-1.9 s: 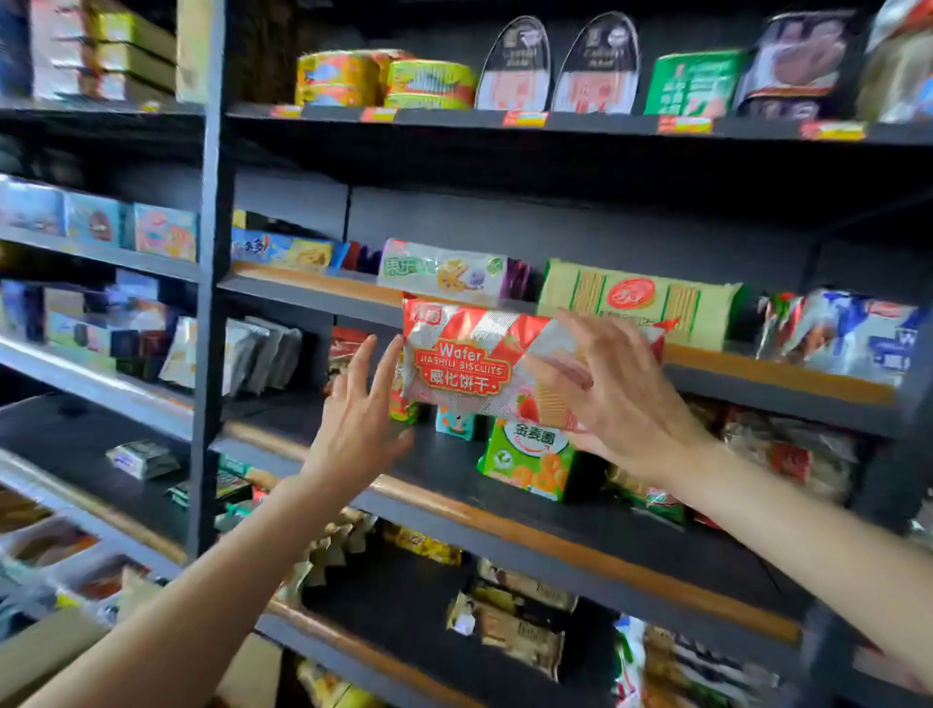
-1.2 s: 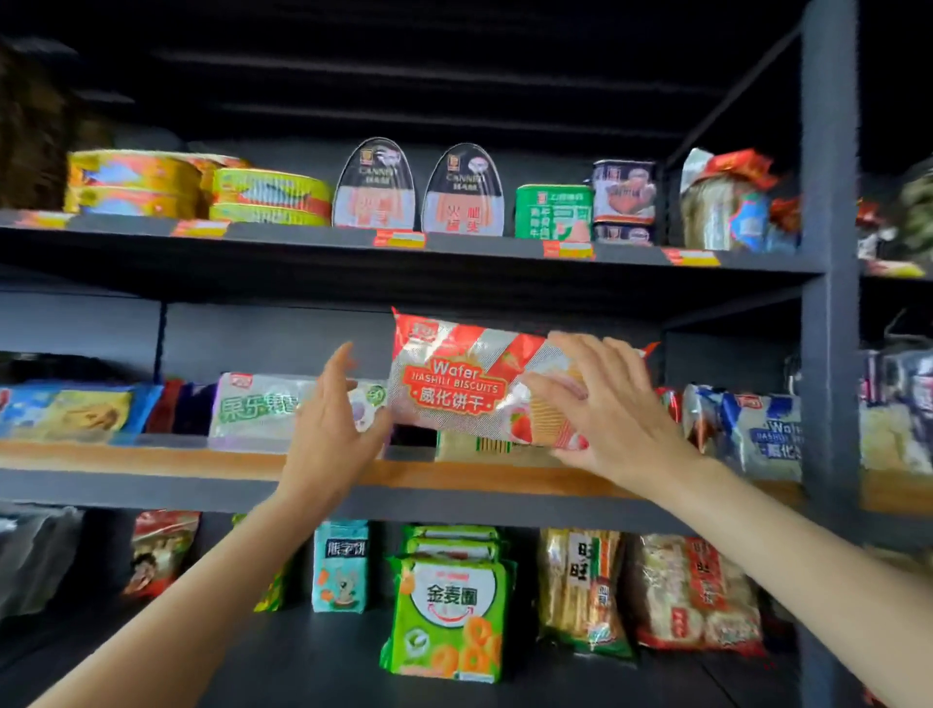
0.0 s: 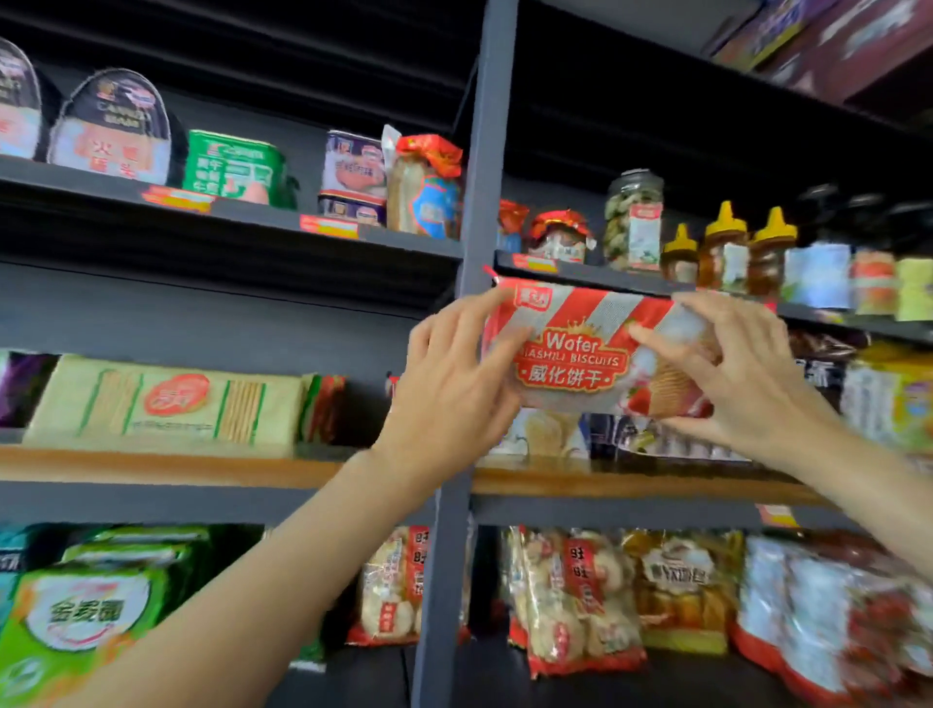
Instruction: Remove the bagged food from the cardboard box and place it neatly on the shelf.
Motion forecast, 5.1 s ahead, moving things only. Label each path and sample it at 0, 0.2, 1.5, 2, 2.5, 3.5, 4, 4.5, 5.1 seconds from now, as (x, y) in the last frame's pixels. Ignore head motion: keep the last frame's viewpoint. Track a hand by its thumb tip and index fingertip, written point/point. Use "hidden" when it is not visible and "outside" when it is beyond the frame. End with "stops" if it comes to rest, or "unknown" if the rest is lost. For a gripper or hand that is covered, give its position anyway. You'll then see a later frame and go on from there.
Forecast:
red and white wafer biscuit pack: (612, 350) (680, 387) (582, 436) hidden hidden hidden hidden hidden hidden
left hand: (505, 380)/(514, 334) (535, 418)/(520, 403) (495, 464)/(485, 464) unknown
right hand: (665, 432)/(639, 321) (681, 459)/(636, 358) (573, 405)/(544, 354) outside unknown

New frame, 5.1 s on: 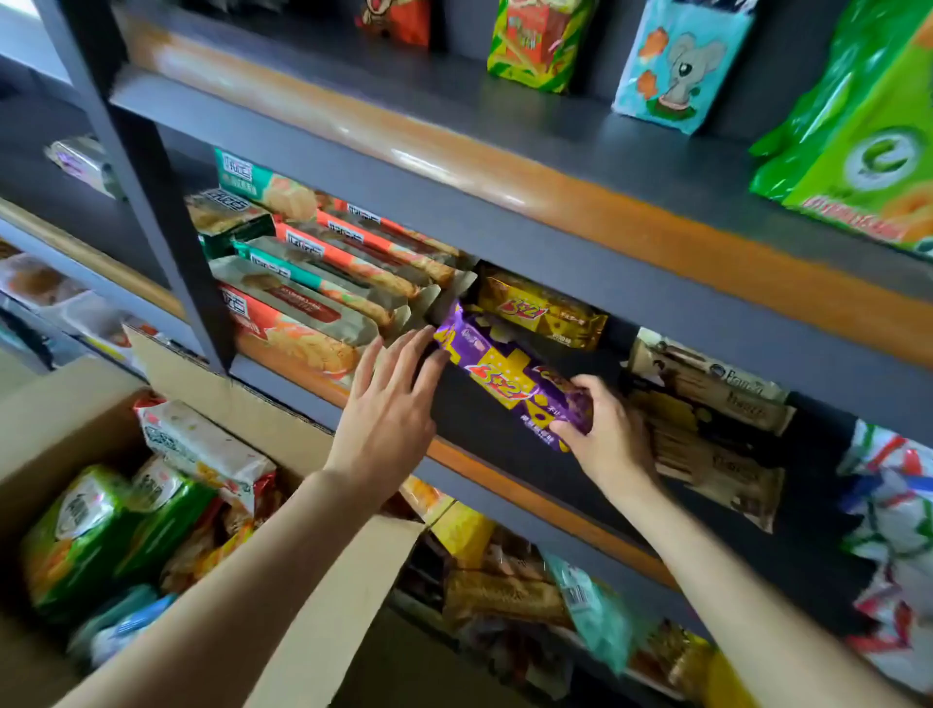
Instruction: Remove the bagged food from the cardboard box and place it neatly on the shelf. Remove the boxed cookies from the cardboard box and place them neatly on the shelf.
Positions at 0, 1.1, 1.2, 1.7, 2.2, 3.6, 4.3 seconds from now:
purple and yellow biscuit pack: (510, 377) (518, 319) (518, 319) (518, 319) (518, 319) (518, 319) hidden
left hand: (414, 424)/(436, 360) outside outside outside outside unknown
right hand: (553, 421)/(570, 380) (102, 622)/(70, 584) outside outside outside unknown

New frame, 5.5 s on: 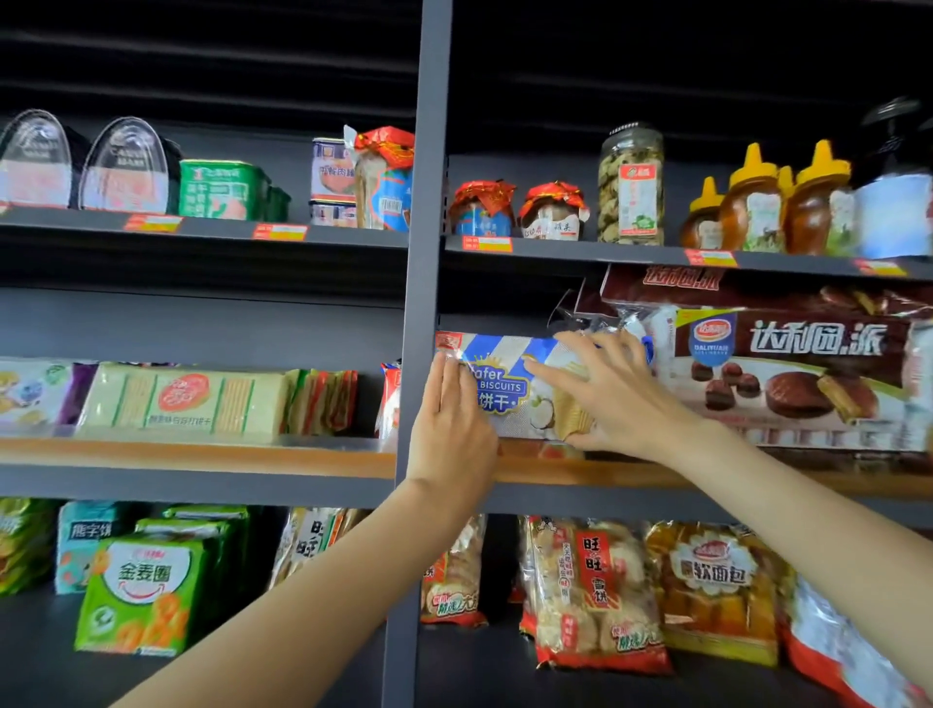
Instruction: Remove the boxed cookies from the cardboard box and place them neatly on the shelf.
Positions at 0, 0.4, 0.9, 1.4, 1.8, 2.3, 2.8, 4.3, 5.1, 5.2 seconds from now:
blue and white wafer biscuit pack: (539, 387) (468, 391) (486, 390) (488, 402) (491, 405) (479, 400) (479, 400) hidden hidden hidden
left hand: (475, 430)/(457, 393) (474, 407)/(474, 374) (472, 390)/(498, 344) (462, 396)/(487, 363) (467, 403)/(485, 360) (348, 424)/(368, 407) (342, 442)/(372, 443) unknown
right hand: (566, 446)/(532, 357) (507, 434)/(465, 357) (547, 436)/(501, 368) (577, 414)/(498, 383) (594, 401)/(499, 376) (510, 403)/(452, 364) (467, 429)/(451, 364) unknown

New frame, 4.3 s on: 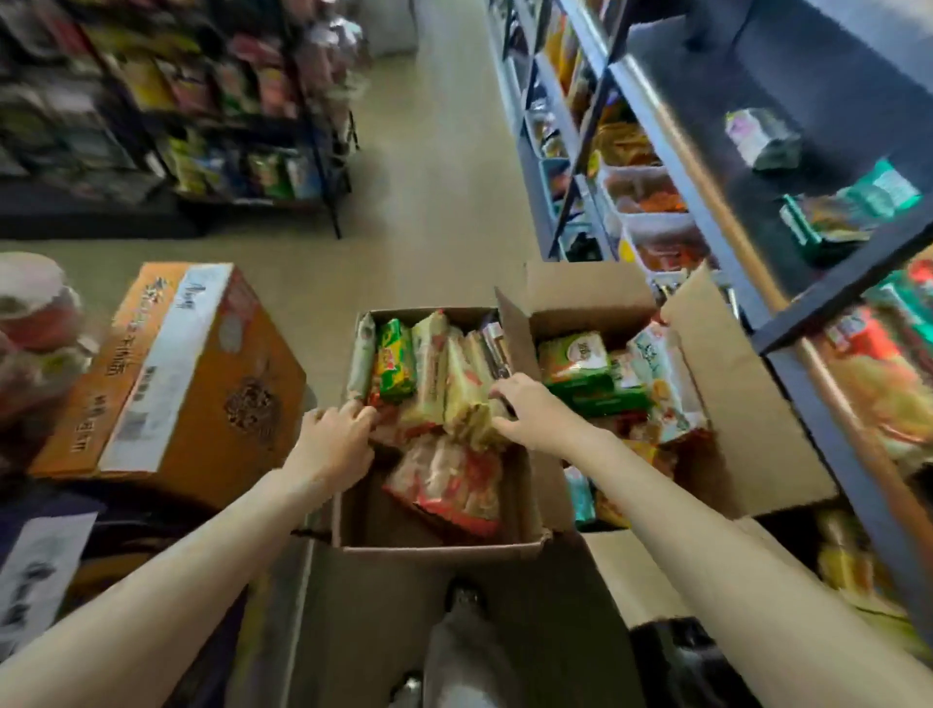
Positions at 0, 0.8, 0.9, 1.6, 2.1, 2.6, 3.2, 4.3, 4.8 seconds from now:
green and yellow biscuit pack: (395, 358) (393, 347) (397, 338) (674, 356) outside outside outside stops
pale yellow sesame soda cracker pack: (427, 371) (427, 371) (427, 371) (427, 371) (427, 371) (427, 371) (427, 371) (438, 352) outside
left hand: (367, 437)/(376, 409) (346, 408)/(349, 394) (350, 394)/(352, 379) (717, 367)/(679, 365) outside outside (552, 400)/(551, 377) (389, 314)/(380, 283) outside
right hand: (488, 415)/(489, 387) (378, 381)/(395, 339) (390, 361)/(414, 324) (714, 386)/(783, 335) outside outside (626, 422)/(624, 386) (430, 320)/(464, 299) unknown

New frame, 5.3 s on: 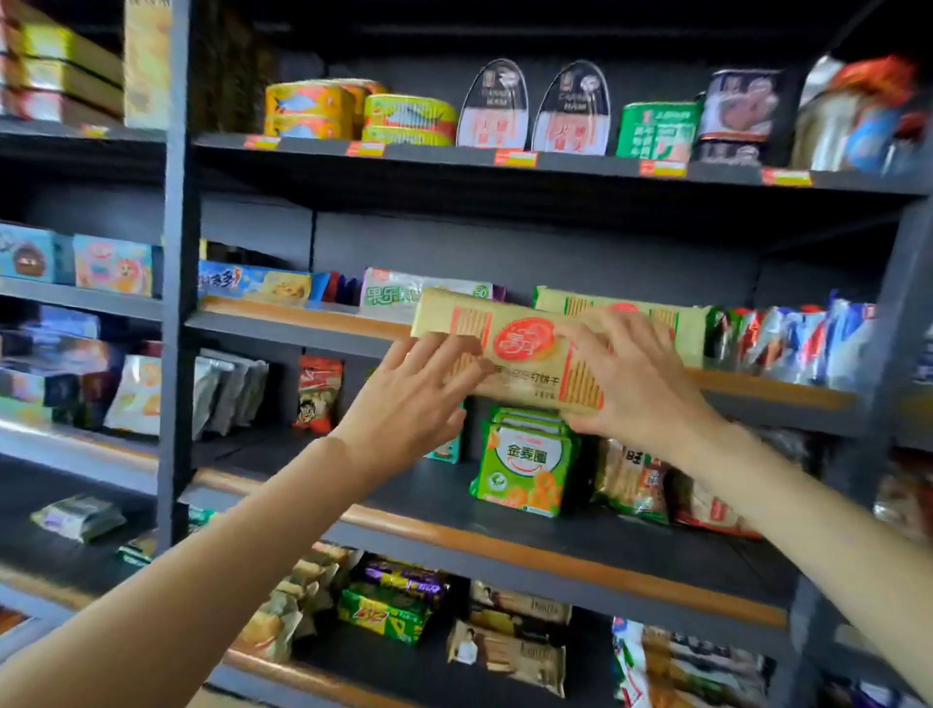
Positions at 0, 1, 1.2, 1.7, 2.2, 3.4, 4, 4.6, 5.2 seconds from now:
pale yellow sesame soda cracker pack: (522, 350) (620, 306) (619, 310) (619, 326) (618, 324) hidden hidden (623, 328) (623, 328)
pale yellow soda cracker pack: hidden hidden hidden hidden hidden outside outside (485, 397) (615, 261)
left hand: (447, 410)/(474, 363) (572, 328)/(578, 298) (572, 338)/(573, 315) (592, 364)/(574, 328) (536, 400)/(529, 367) unknown
right hand: (559, 428)/(553, 329) (643, 330)/(633, 277) (646, 335)/(631, 283) (654, 347)/(626, 294) (648, 318)/(617, 276) outside outside (538, 474)/(532, 352) (664, 309)/(667, 220)

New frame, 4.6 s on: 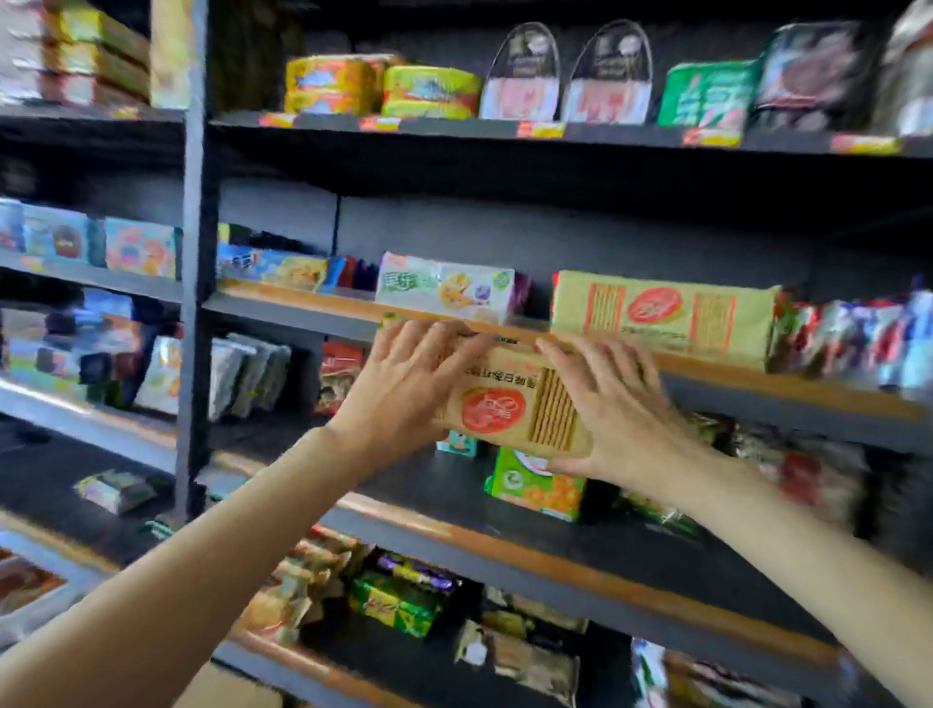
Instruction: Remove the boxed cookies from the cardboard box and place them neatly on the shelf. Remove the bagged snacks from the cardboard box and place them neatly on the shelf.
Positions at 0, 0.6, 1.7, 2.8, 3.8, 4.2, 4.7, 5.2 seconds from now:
pale yellow soda cracker pack: (496, 391) (644, 240) (649, 266) (647, 259) hidden hidden hidden hidden
pale yellow soda cracker pack: outside outside outside outside outside outside outside (87, 488)
left hand: (459, 421)/(483, 331) (594, 278)/(604, 189) (571, 275)/(611, 266) (530, 254)/(575, 226) outside outside outside (9, 566)/(30, 437)
right hand: (548, 478)/(546, 343) (702, 299)/(710, 196) (687, 289)/(666, 252) (718, 245)/(691, 242) outside outside outside (136, 541)/(151, 415)

